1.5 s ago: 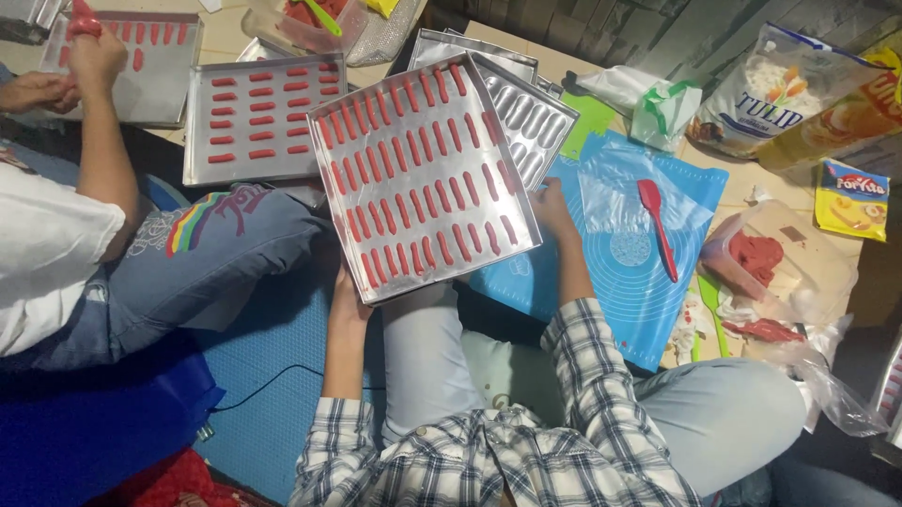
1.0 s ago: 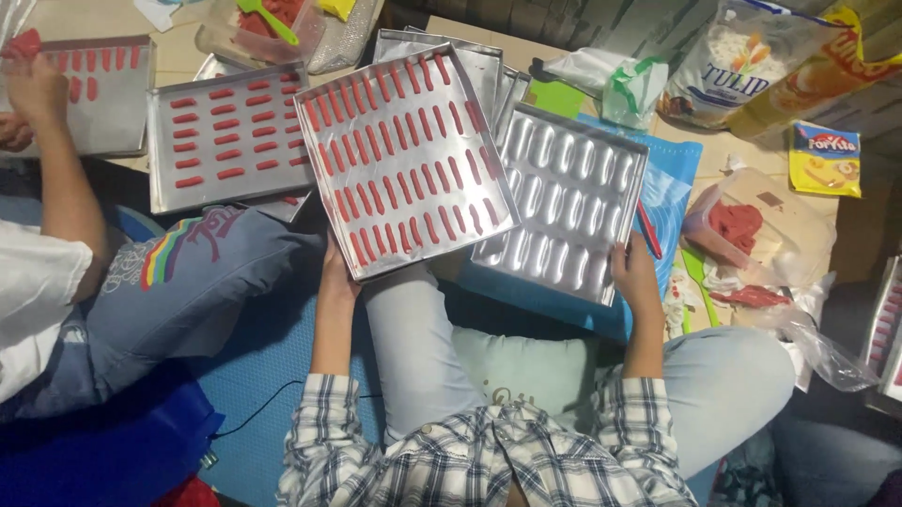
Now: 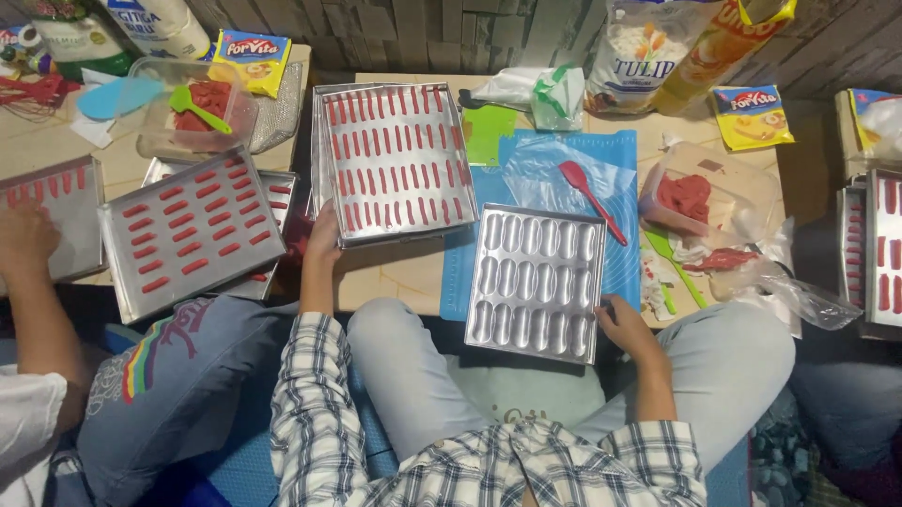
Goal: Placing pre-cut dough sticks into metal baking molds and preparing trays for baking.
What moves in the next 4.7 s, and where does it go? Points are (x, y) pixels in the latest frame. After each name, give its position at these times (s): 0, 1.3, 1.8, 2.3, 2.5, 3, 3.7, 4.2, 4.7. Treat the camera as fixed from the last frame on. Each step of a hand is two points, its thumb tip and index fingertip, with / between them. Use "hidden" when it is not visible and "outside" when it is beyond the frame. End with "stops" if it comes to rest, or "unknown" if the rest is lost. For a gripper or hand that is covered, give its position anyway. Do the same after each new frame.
metal tray with rows of red dough sticks: (396, 159) (470, 195) stops
metal baking mold with oval cavities: (536, 283) (584, 294) (553, 262) (553, 262) (553, 262) (553, 262) (553, 262) (553, 262) (538, 251)
left hand: (348, 199)/(345, 193) (111, 225)/(109, 223) unknown
right hand: (597, 308)/(603, 299) (610, 311)/(607, 298) (615, 315)/(611, 303) (619, 317)/(615, 306) (626, 329)/(622, 317) (584, 323)/(579, 315) (513, 360)/(502, 345) (564, 357)/(558, 345) (593, 307)/(598, 294)

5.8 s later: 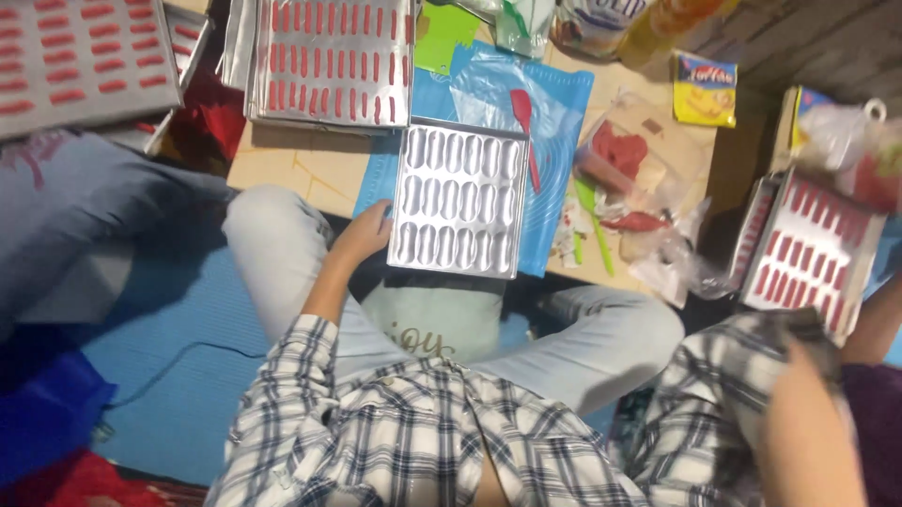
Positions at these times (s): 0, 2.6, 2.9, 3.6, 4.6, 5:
metal baking mold with oval cavities: (459, 199) (483, 203) (484, 194) (476, 190) (468, 191) (468, 186)
left hand: (392, 217)/(391, 200) (402, 218)/(397, 198) (401, 215)/(398, 196) (412, 211)/(406, 197) (416, 200)/(412, 189) (418, 197)/(414, 182)

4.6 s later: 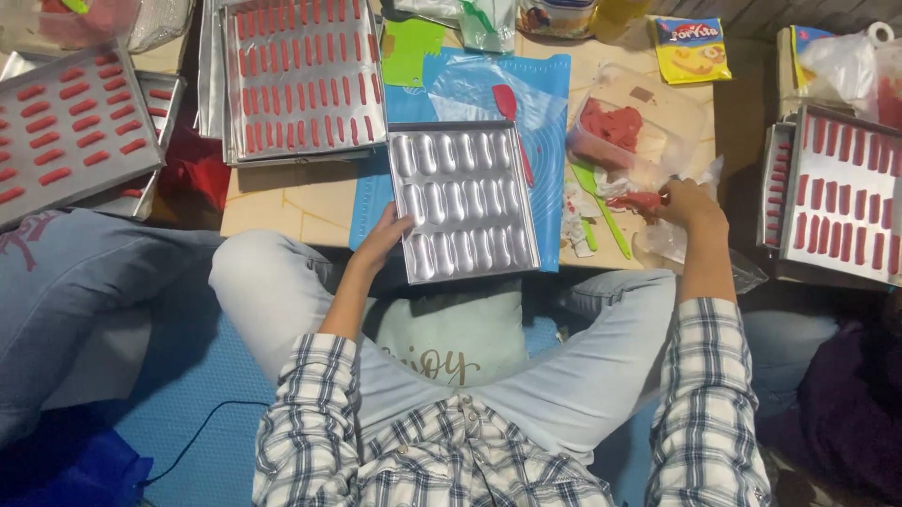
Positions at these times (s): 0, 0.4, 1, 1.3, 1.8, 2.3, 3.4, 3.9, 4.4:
metal baking mold with oval cavities: (462, 201) (462, 197) (459, 175) (464, 166) (491, 182) (506, 188) (484, 178) (500, 188) (502, 184)
crumpled white tissue: (616, 182) (613, 181) (624, 156) (570, 121) (526, 107) (483, 97) (456, 152) (489, 142) (517, 112)
clear piping bag with red dough: (662, 211) (680, 218) stops
left hand: (413, 214)/(408, 204) (415, 212)/(409, 197) (412, 201)/(407, 185) (408, 175)/(409, 160) (431, 195)/(437, 158) (445, 209)/(446, 156) (439, 204)/(439, 152) (427, 196)/(430, 146) (430, 196)/(435, 142)
right hand: (654, 208)/(664, 194) (614, 200)/(618, 183) (618, 157)/(633, 159) (575, 121)/(591, 118) (545, 103)/(532, 99) (496, 110)/(475, 81) (463, 161)/(454, 142) (496, 154)/(489, 129) (530, 129)/(506, 98)

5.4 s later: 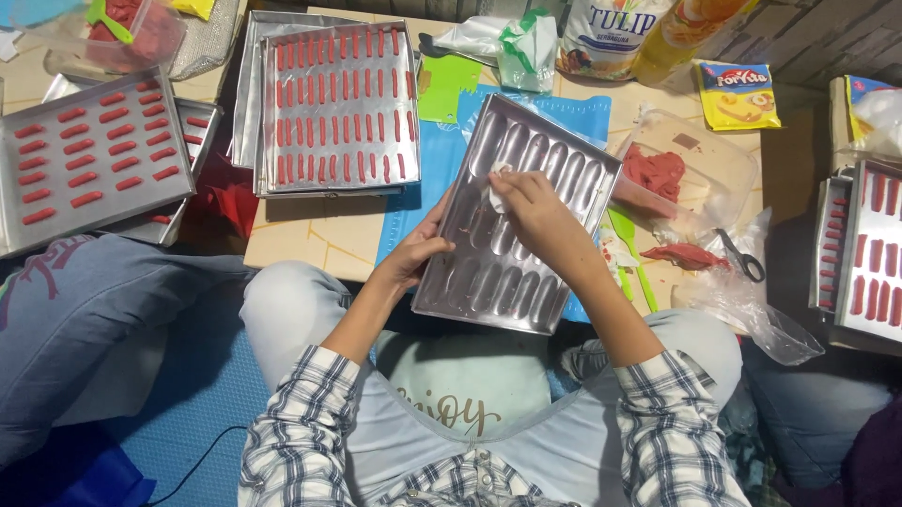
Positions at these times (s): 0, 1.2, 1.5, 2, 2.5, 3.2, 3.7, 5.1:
metal baking mold with oval cavities: (516, 217) (534, 228) (530, 224) (518, 226) (498, 213) (512, 218) (522, 229) (496, 194)
crumpled white tissue: (499, 193) (569, 140) (557, 140) (553, 151) (505, 192) (577, 160) (555, 152) (531, 178)
left hand: (453, 244)/(456, 184) (454, 241)/(461, 182) (455, 242)/(460, 183) (452, 246)/(458, 185) (431, 231)/(433, 173) (431, 231)/(434, 174) (449, 238)/(454, 179) (426, 218)/(421, 156)
right hand: (507, 200)/(488, 175) (581, 167)/(570, 143) (577, 172)/(556, 140) (561, 169)/(550, 151) (527, 202)/(511, 191) (585, 165)/(573, 158) (569, 161)/(549, 150) (545, 179)/(544, 178)

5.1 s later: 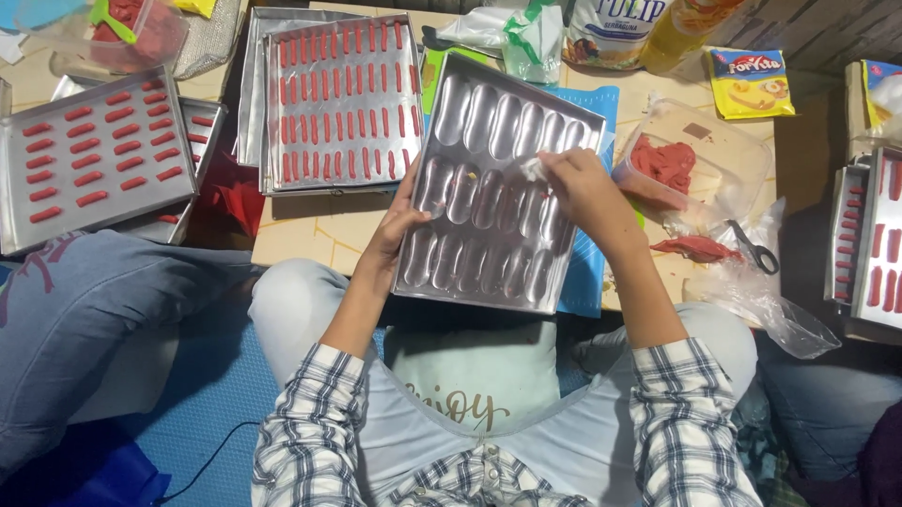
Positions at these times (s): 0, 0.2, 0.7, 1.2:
metal baking mold with oval cavities: (498, 187) (492, 181) (500, 191) (466, 156)
crumpled white tissue: (533, 169) (529, 176) (579, 150) (507, 187)
left hand: (428, 213)/(421, 152) (421, 208)/(411, 148) (421, 211)/(416, 153) (393, 192)/(376, 134)
right hand: (547, 170)/(546, 169) (544, 180)/(544, 180) (586, 156)/(583, 149) (523, 202)/(529, 193)

